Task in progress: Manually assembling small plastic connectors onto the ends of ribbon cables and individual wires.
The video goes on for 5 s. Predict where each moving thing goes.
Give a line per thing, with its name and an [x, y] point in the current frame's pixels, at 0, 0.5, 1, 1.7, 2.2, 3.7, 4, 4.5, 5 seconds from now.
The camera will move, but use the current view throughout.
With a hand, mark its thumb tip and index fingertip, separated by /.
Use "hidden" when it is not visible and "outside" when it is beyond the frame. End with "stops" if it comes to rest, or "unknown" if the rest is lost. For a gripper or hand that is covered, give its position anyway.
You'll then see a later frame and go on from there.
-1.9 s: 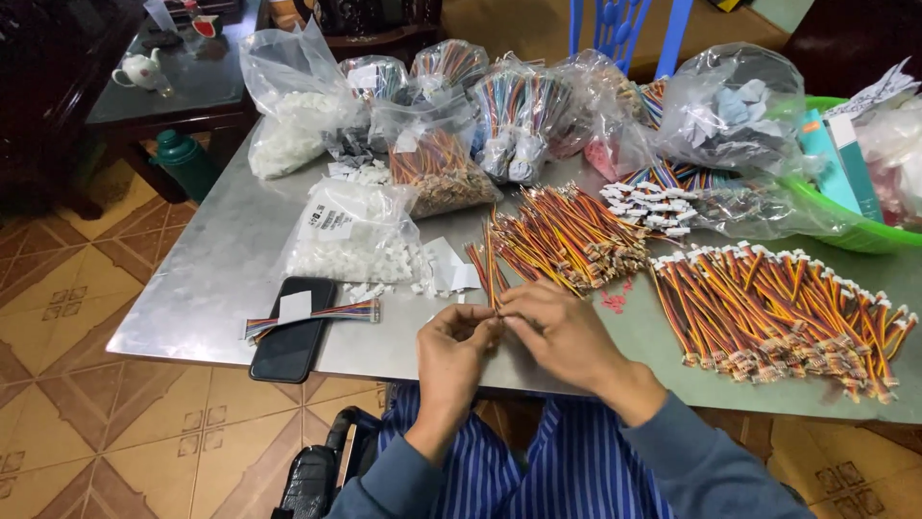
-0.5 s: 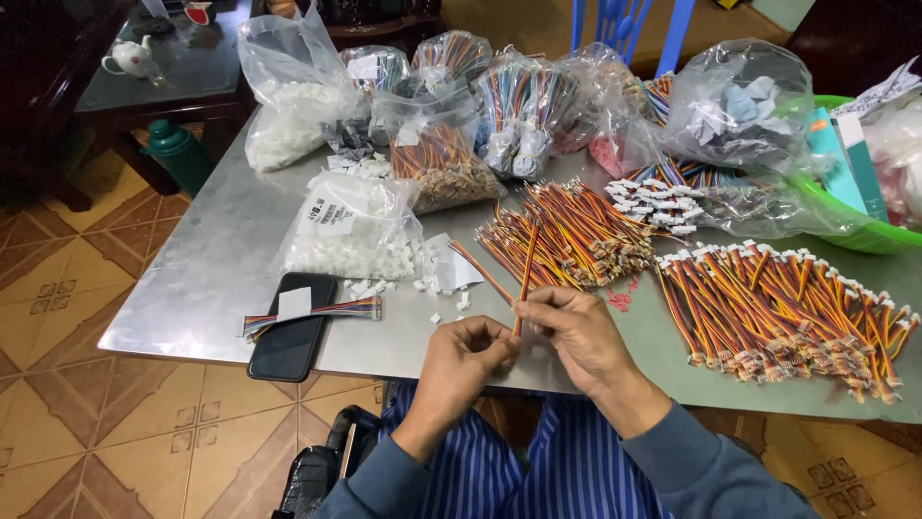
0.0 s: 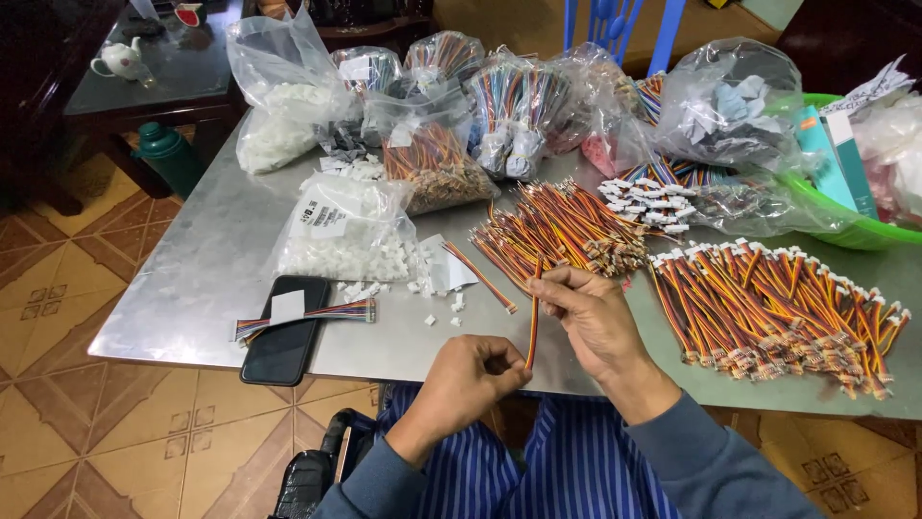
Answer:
orange-red-yellow ribbon cable: [534, 314] [518, 377] [536, 369] [522, 330] [519, 310] stops
left hand: [527, 370]/[526, 375] [503, 314]/[494, 314] [502, 316]/[495, 320] [488, 305]/[490, 315] [429, 326]/[435, 317] [491, 308]/[499, 301] [493, 309]/[500, 301] [499, 315]/[502, 306] [495, 320]/[499, 308]
right hand: [531, 283]/[531, 284] [487, 346]/[495, 348] [487, 335]/[501, 342] [490, 320]/[487, 320] [512, 310]/[514, 314] [509, 317]/[504, 323] [513, 316]/[506, 321] [514, 320]/[511, 326] [510, 321]/[499, 324]

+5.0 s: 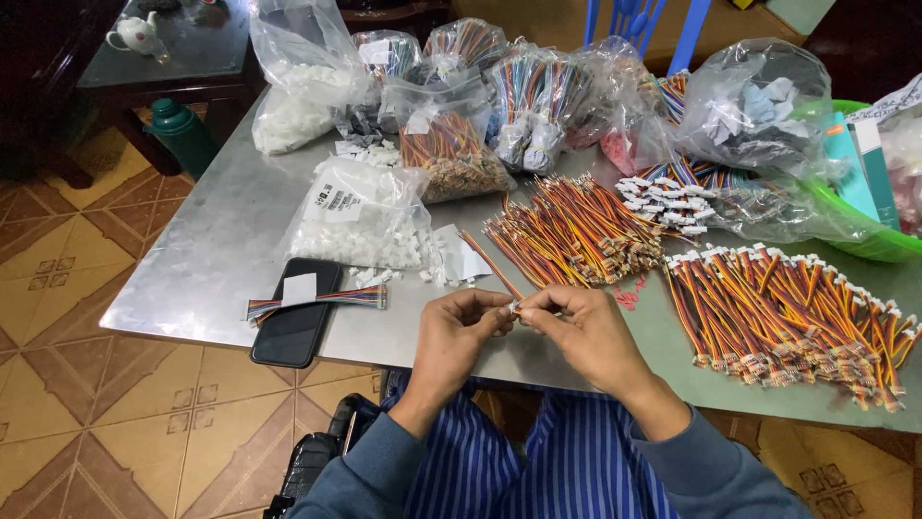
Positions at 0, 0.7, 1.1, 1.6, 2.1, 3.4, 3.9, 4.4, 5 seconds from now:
orange-red-yellow ribbon cable: [490, 264] [490, 264] [490, 264] [490, 264] [490, 264] [500, 278] [524, 305] [514, 266] [533, 301]
left hand: [508, 313]/[512, 301] [505, 308]/[510, 296] [507, 308]/[512, 298] [508, 298]/[514, 302] [537, 329]/[532, 280] [495, 320]/[491, 292] [521, 354]/[523, 336] [517, 324]/[497, 285] [527, 362]/[524, 313]
right hand: [524, 314]/[513, 317] [523, 311]/[514, 313] [522, 310]/[514, 313] [516, 308]/[505, 317] [573, 275]/[568, 283] [528, 308]/[522, 291] [536, 292]/[533, 273] [502, 322]/[507, 322] [523, 300]/[528, 302]

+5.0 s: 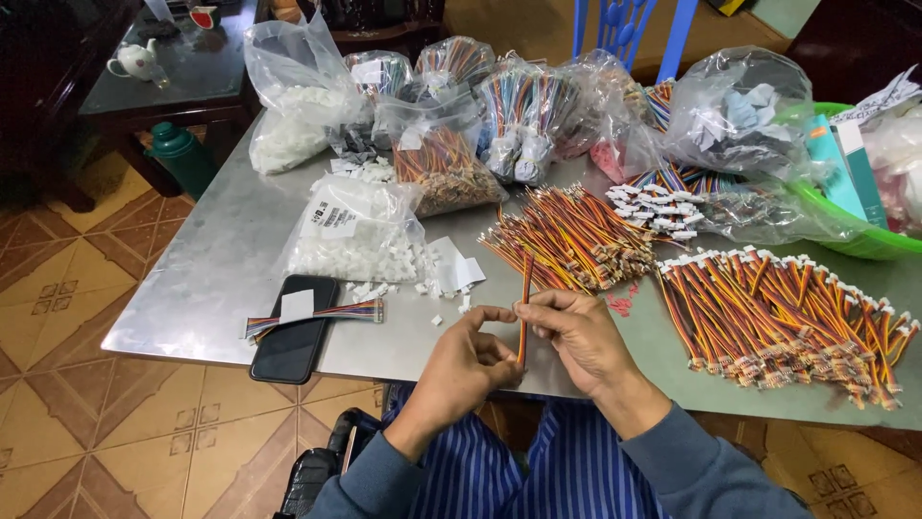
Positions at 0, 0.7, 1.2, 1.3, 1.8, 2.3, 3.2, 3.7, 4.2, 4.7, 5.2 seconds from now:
orange-red-yellow ribbon cable: [524, 310] [533, 375] [548, 389] [540, 388] [525, 305] [524, 309] [519, 313] [523, 316] [523, 316] [527, 321] [530, 321]
left hand: [522, 371]/[518, 322] [512, 316]/[505, 310] [513, 335]/[507, 337] [506, 323]/[505, 329] [441, 315]/[436, 302] [447, 322]/[445, 311] [499, 311]/[510, 303] [501, 313]/[513, 304] [503, 311]/[514, 304] [507, 316]/[514, 306] [506, 319]/[514, 308]
right hand: [516, 309]/[521, 311] [502, 332]/[509, 338] [497, 355]/[511, 359] [493, 354]/[508, 358] [514, 306]/[515, 308] [516, 313]/[517, 312] [517, 322]/[514, 327] [519, 324]/[512, 326] [514, 322]/[508, 329] [522, 326]/[519, 334] [523, 321]/[513, 328]

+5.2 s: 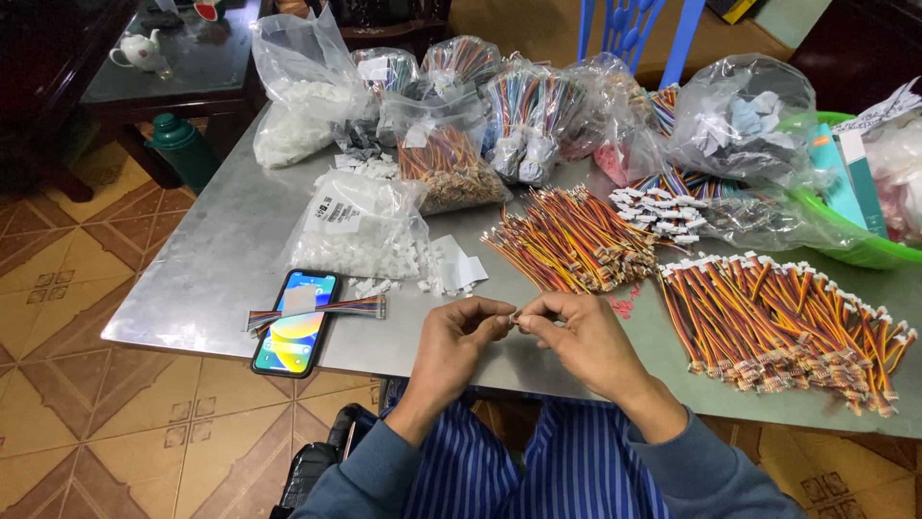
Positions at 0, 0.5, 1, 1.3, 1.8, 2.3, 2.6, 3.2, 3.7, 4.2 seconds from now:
orange-red-yellow ribbon cable: [533, 320] [535, 323] [533, 326] [532, 330] [676, 301] hidden hidden hidden hidden hidden
orange-red-yellow ribbon cable: hidden hidden hidden hidden hidden [510, 274] [484, 265] [518, 278] [532, 314] [543, 356]
small white plastic connector: [514, 317] [512, 319] [511, 322] [510, 328] [654, 265] hidden hidden hidden hidden hidden
left hand: [509, 318]/[517, 308] [506, 317]/[515, 311] [508, 319]/[516, 312] [511, 326]/[519, 318] [508, 322]/[515, 312] [506, 328]/[514, 310] [522, 319]/[514, 301] [514, 333]/[499, 285] [522, 376]/[522, 314] [512, 326]/[515, 319]
right hand: [526, 321]/[516, 327] [520, 331]/[517, 333] [518, 327]/[510, 331] [520, 329]/[512, 333] [661, 267]/[668, 280] [541, 306]/[542, 297] [514, 316]/[518, 306] [504, 327]/[507, 325] [535, 303]/[536, 298] [526, 314]/[530, 321]

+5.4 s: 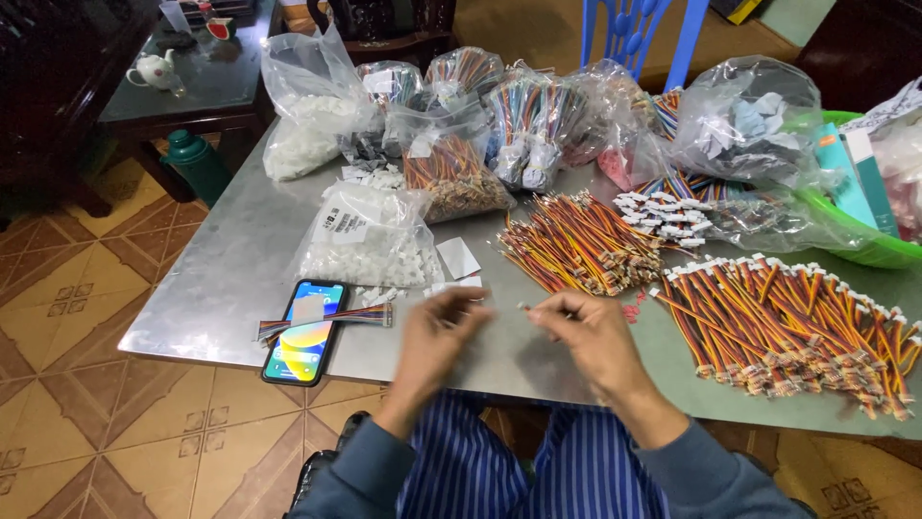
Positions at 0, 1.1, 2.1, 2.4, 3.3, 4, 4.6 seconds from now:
orange-red-yellow ribbon cable: [536, 311] [536, 318] [532, 325] [535, 329] stops
left hand: [497, 311]/[490, 296] [509, 324]/[507, 317] [509, 319]/[519, 314] [512, 322]/[520, 317] [511, 331]/[519, 319] stops
right hand: [527, 317]/[526, 318] [532, 323]/[532, 329] [529, 332]/[524, 335] [531, 332]/[524, 337] [527, 334]/[520, 333] [529, 336]/[521, 336] [529, 336]/[524, 340]

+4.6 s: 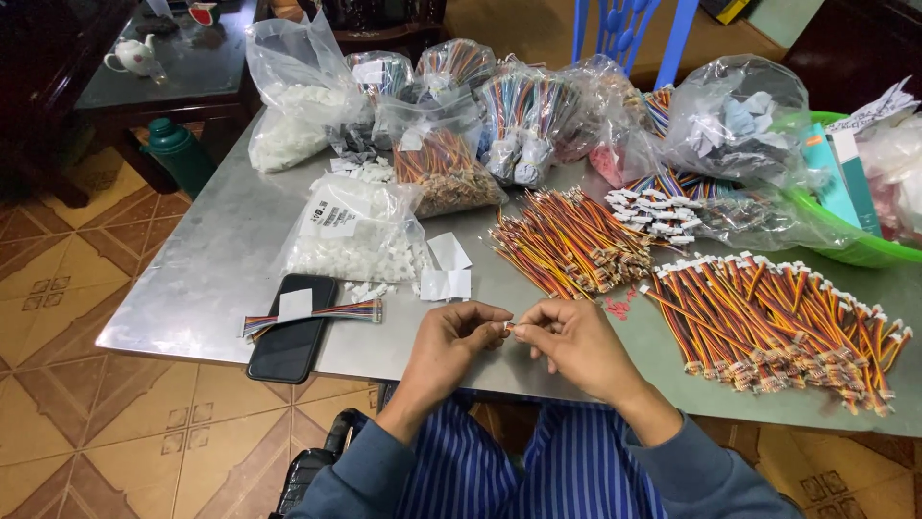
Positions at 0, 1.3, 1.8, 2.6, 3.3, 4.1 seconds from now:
orange-red-yellow ribbon cable: hidden hidden hidden [549, 281] [543, 278] [511, 284]
small white plastic connector: [507, 326] [519, 309] hidden hidden hidden hidden
left hand: [500, 328]/[510, 318] [509, 318]/[514, 321] [504, 321]/[507, 311] [507, 324]/[510, 316] [524, 305]/[526, 295] [493, 325]/[491, 314]
right hand: [520, 332]/[515, 337] [522, 317]/[523, 323] [599, 274]/[604, 271] [556, 294]/[569, 264] [547, 306]/[547, 299] [537, 265]/[532, 279]

